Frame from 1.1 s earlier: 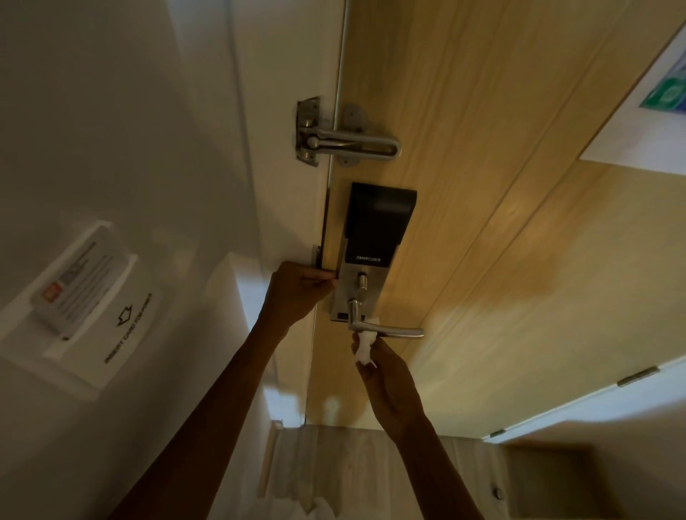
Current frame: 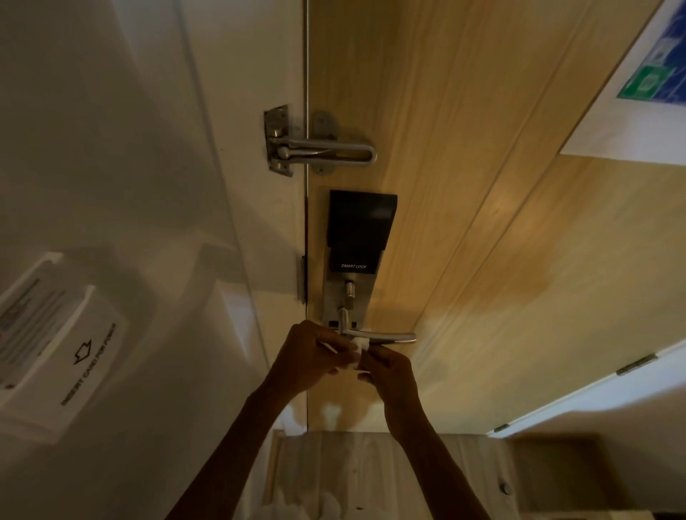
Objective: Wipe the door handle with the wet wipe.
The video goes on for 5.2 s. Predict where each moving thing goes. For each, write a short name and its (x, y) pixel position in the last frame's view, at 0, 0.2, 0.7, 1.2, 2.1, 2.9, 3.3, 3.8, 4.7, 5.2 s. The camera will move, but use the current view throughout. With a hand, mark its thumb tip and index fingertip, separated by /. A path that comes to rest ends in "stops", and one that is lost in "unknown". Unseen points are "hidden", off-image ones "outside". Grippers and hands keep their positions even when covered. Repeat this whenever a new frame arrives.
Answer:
crumpled white wet wipe: (358, 350) (360, 349) (363, 343) (379, 348) (347, 325) (353, 321) (343, 321) (384, 335) (406, 336) (351, 344)
left hand: (358, 357)/(357, 347) (359, 353)/(358, 345) (354, 349)/(359, 344) (317, 309)/(320, 302) (312, 297)/(310, 286) stops
right hand: (356, 350)/(350, 352) (355, 351)/(350, 352) (361, 349)/(353, 349) (381, 342)/(374, 341) (345, 334)/(350, 317) (350, 309)/(354, 314) (334, 323)/(343, 316) (370, 330)/(378, 330) (405, 322)/(401, 346) (345, 344)/(341, 337)

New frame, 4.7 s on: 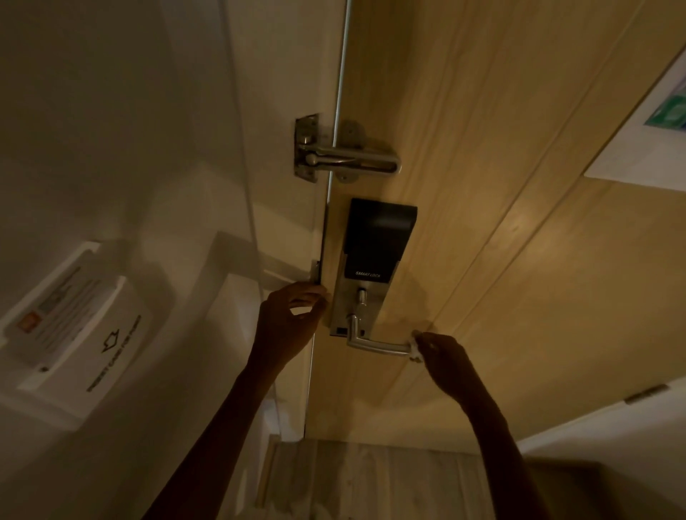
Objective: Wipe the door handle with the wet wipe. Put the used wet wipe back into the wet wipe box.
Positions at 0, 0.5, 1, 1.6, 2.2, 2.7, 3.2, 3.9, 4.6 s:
crumpled white wet wipe: (415, 348) (359, 352) (356, 354) (367, 352) (395, 357) (446, 352) (562, 429) outside outside
left hand: (328, 298)/(327, 289) (326, 302)/(327, 291) (326, 302)/(326, 292) (324, 298)/(328, 290) (320, 302)/(322, 292) (330, 319)/(333, 306) (384, 361)/(368, 340) outside outside
right hand: (414, 333)/(408, 358) (354, 352)/(349, 344) (351, 346)/(349, 336) (407, 350)/(364, 340) (439, 364)/(389, 359) (457, 348)/(444, 335) (575, 426)/(556, 408) outside outside

